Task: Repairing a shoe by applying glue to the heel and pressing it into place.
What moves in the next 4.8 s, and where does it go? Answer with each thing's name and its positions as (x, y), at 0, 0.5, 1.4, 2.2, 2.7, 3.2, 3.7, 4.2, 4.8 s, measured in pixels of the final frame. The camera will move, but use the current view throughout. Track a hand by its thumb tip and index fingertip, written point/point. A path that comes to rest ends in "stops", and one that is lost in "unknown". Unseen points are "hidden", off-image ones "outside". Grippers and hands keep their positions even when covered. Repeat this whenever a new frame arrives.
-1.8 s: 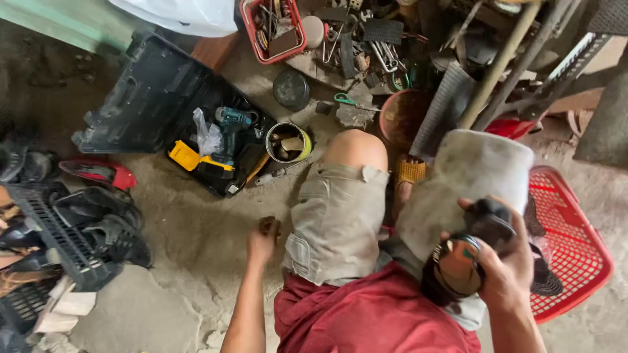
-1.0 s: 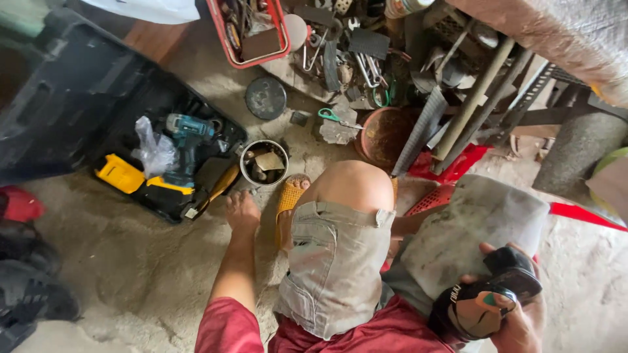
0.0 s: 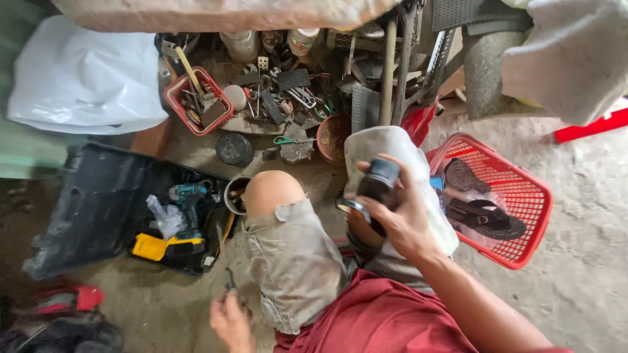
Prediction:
black block-heel sandal with ankle strap: (371, 201) (377, 210) (363, 209) (367, 202) (371, 202) (370, 201) (358, 207) (356, 228) (343, 211)
gray-handled screwdriver: (233, 289) (347, 287) (321, 278) (340, 256) (343, 259) (346, 270) (335, 291) (337, 310) (332, 288)
left hand: (233, 293)/(234, 294) (323, 321)/(313, 297) (299, 317)/(292, 293) (317, 300)/(311, 276) (320, 302)/(314, 280) (317, 303)/(332, 291) (307, 324)/(327, 308) (310, 340)/(332, 316) (313, 313)/(338, 296)
right hand: (360, 200)/(377, 163) (364, 220)/(376, 175) (355, 214)/(359, 169) (362, 205)/(358, 166) (365, 204)/(362, 166) (361, 207)/(364, 166) (351, 219)/(354, 177) (352, 190)/(342, 195) (343, 168)/(332, 188)

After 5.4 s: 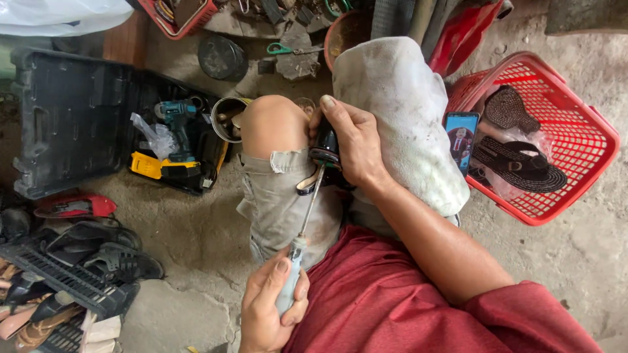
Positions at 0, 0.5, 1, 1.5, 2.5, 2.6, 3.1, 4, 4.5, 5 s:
black block-heel sandal with ankle strap: (326, 155) (326, 163) (325, 159) (329, 161) (295, 249) (287, 284) (297, 297) (318, 278) (270, 334) outside
gray-handled screwdriver: (298, 243) (292, 237) (299, 238) (306, 239) (249, 233) (212, 240) (236, 307) (248, 270) (195, 231) (267, 298)
left hand: (285, 265)/(302, 250) (292, 261)/(286, 236) (301, 256)/(298, 228) (306, 256)/(309, 222) outside/(266, 345) outside/(265, 322) (299, 311)/(267, 263) (298, 274)/(282, 237) (229, 283)/(288, 261) (313, 325)/(322, 274)
right hand: (324, 97)/(314, 128) (324, 98)/(316, 130) (324, 98)/(314, 129) (327, 103)/(318, 132) (355, 168)/(341, 157) (348, 211)/(331, 181) (311, 330)/(305, 247) (325, 319)/(324, 211) (378, 245)/(356, 191) (355, 323)/(349, 273)

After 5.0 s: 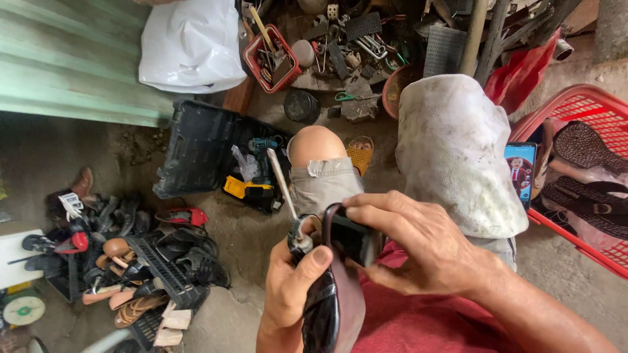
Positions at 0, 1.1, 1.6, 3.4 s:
black block-heel sandal with ankle strap: (336, 279) (352, 279) (385, 245) (282, 255)
gray-handled screwdriver: (298, 230) (321, 256) (356, 245) (221, 232)
stained white cloth: (459, 155) (459, 155) (459, 155) outside
left hand: (327, 250)/(342, 229) (353, 264)/(356, 224) (388, 261)/(383, 215) (281, 241)/(266, 221)
right hand: (360, 261)/(354, 210) (362, 264)/(370, 223) (385, 240)/(389, 230) outside

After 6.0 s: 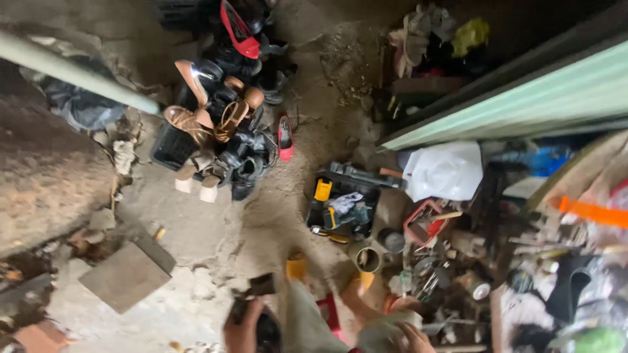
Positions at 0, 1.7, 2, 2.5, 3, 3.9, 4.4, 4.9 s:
black block-heel sandal with ankle strap: (259, 316) (304, 199) (307, 198) (326, 216) (344, 280) (369, 290) outside outside
gray-handled screwdriver: hidden (294, 198) (299, 193) (312, 189) (333, 253) (372, 258) (385, 333) outside
small white glue bottle: hidden (411, 91) (385, 88) (377, 194) (441, 277) (405, 275) outside outside
left hand: (263, 297)/(259, 295) (307, 199)/(302, 202) (313, 189)/(307, 196) (330, 197)/(313, 175) (357, 260)/(342, 257) (381, 284)/(373, 277) outside outside
right hand: (393, 335)/(395, 315) (412, 110)/(417, 106) (389, 103)/(386, 104) (386, 209)/(380, 209) (442, 293)/(442, 286) (405, 285)/(405, 280) outside outside

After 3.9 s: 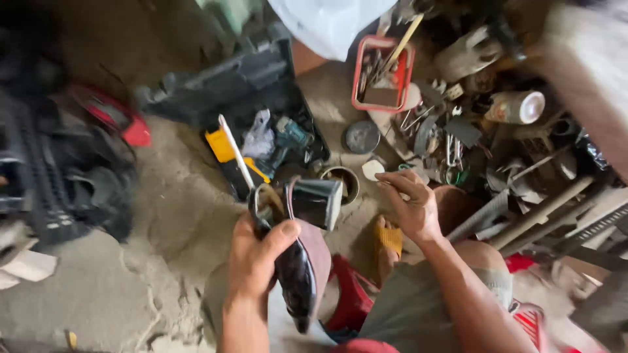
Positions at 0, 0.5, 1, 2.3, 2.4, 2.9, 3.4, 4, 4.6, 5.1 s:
black block-heel sandal with ankle strap: (302, 245) (441, 352) outside outside stops
gray-handled screwdriver: (251, 186) (386, 302) outside (344, 177) (372, 189) stops
stained white cloth: hidden hidden outside outside outside outside outside outside outside (506, 327)
small white glue bottle: (373, 170) outside outside outside outside outside outside outside outside outside
left hand: (291, 224)/(287, 218) outside/(462, 352) outside (334, 180)/(326, 181) (340, 177)/(337, 168) outside/(430, 327) outside outside outside outside
right hand: (382, 186)/(379, 177) outside outside outside outside outside outside outside outside outside

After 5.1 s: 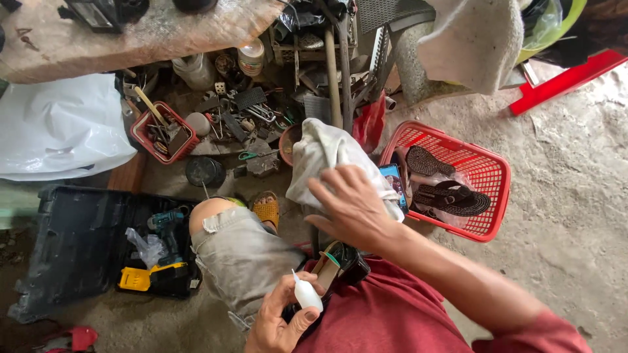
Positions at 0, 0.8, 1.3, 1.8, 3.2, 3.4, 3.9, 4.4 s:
stained white cloth: (334, 167) (338, 140) (338, 177) stops
small white glue bottle: (306, 294) (299, 304) (298, 274) (292, 252) (270, 142) (272, 144) (280, 149) (279, 147)
black mule with beige insole: (103, 12) (103, 12) (103, 12) (103, 12) (103, 12) (103, 12) (103, 12) outside
left hand: (314, 310)/(315, 281) (307, 320)/(309, 289) (309, 288)/(305, 265) (292, 259)/(297, 223) (214, 193)/(219, 194) (189, 188)/(197, 201) (122, 93)/(102, 79) outside
right hand: (312, 211)/(315, 187) (401, 109)/(381, 95) (382, 208)/(370, 204) (288, 232)/(276, 230) (283, 132)/(278, 127) (282, 131)/(278, 128) (279, 143)/(275, 138) (277, 139)/(273, 135)

